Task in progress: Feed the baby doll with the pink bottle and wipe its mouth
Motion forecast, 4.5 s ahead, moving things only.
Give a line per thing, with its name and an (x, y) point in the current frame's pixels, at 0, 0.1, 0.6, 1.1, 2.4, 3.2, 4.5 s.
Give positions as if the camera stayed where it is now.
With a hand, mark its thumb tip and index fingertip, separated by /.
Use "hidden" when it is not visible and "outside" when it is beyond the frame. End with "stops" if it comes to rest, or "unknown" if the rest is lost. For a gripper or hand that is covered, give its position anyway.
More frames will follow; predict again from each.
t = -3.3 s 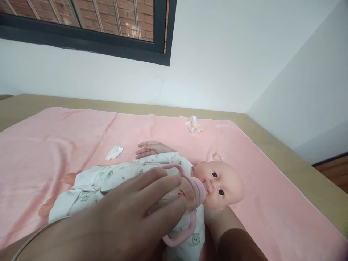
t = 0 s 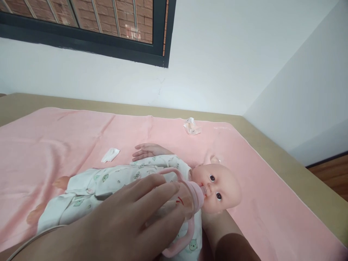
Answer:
left hand: (179, 219)/(190, 206) (177, 221)/(191, 207) (176, 224)/(187, 211) (178, 219)/(188, 208) (177, 218)/(187, 210) (173, 223)/(189, 211) (168, 217)/(190, 212)

